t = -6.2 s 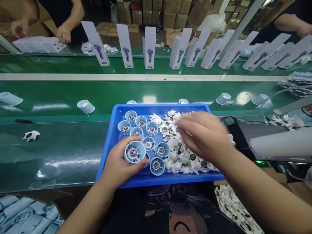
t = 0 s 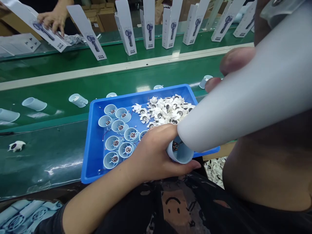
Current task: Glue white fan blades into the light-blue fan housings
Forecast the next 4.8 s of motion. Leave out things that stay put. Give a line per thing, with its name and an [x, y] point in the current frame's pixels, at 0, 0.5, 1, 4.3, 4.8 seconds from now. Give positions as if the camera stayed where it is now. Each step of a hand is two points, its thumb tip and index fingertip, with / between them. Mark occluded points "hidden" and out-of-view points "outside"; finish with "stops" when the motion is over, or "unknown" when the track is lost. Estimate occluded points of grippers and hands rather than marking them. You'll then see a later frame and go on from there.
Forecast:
light-blue fan housing: [180, 150] [173, 147] [114, 148] [78, 143] [78, 143]
light-blue fan housing: hidden hidden hidden [176, 158] [171, 154]
left hand: [201, 164]/[192, 141] [187, 162]/[185, 128] [126, 152]/[121, 134] [197, 176]/[187, 149] [183, 169]/[176, 131]

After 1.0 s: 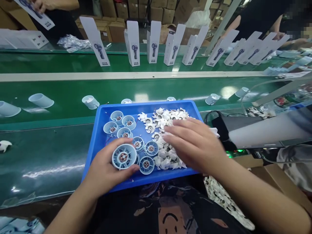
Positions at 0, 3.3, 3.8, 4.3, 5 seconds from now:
light-blue fan housing: [124, 157] [80, 148] stops
light-blue fan housing: hidden [193, 173] [185, 168] [130, 154] [128, 164]
left hand: [137, 163]/[131, 143] [215, 194]/[204, 165] [197, 185]/[190, 145] [145, 159]/[136, 141] [139, 170]/[135, 150]

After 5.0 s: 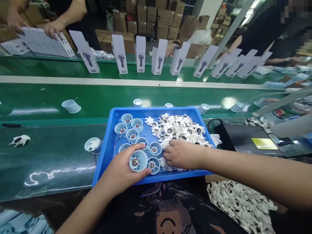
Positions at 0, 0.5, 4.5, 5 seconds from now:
white tapered dispenser tool: [295, 125] [295, 125] hidden [257, 138]
light-blue fan housing: hidden hidden [200, 169] [115, 158]
left hand: [147, 167]/[144, 148] [150, 177]/[145, 152] [212, 181]/[211, 158] [132, 159]/[122, 145]
right hand: [171, 162]/[172, 164] [158, 151]/[153, 152] unknown

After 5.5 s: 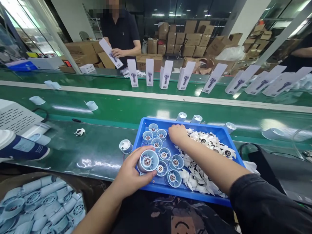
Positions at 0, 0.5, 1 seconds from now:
light-blue fan housing: [148, 162] [165, 163] [161, 165]
white fan blade: hidden [173, 154] [165, 166]
left hand: [154, 171]/[152, 150] [173, 171]/[171, 156] [167, 170]/[168, 157]
right hand: [164, 135]/[168, 131] [175, 160]/[169, 154] [169, 166]/[162, 161]

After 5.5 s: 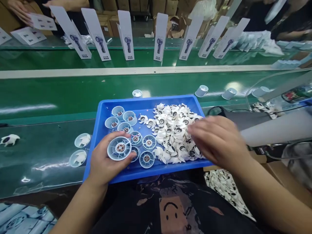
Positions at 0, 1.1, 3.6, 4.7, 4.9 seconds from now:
white tapered dispenser tool: [278, 128] hidden hidden [272, 121] [272, 121]
light-blue fan housing: [119, 149] [135, 158] [119, 98] stops
light-blue fan housing: [129, 118] [129, 118] [186, 161] [132, 154] [131, 155]
left hand: [135, 151]/[126, 135] [139, 160]/[133, 148] [199, 177]/[204, 143] [144, 160]/[140, 136] [141, 162]/[137, 137]
right hand: [190, 129]/[182, 125] [131, 162]/[128, 162] unknown

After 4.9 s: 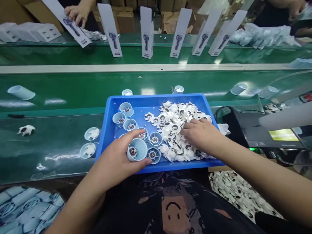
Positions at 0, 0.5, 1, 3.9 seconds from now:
light-blue fan housing: [137, 150] [148, 150] [155, 154] [122, 91]
light-blue fan housing: [119, 119] [119, 119] [119, 119] [198, 159]
white fan blade: hidden [172, 139] [159, 153] [122, 89]
left hand: [147, 157]/[143, 132] [155, 162]/[153, 135] [158, 155]/[162, 139] [208, 164]/[208, 152]
right hand: [187, 135]/[182, 137] [176, 140]/[168, 137] [158, 152]/[151, 150] unknown

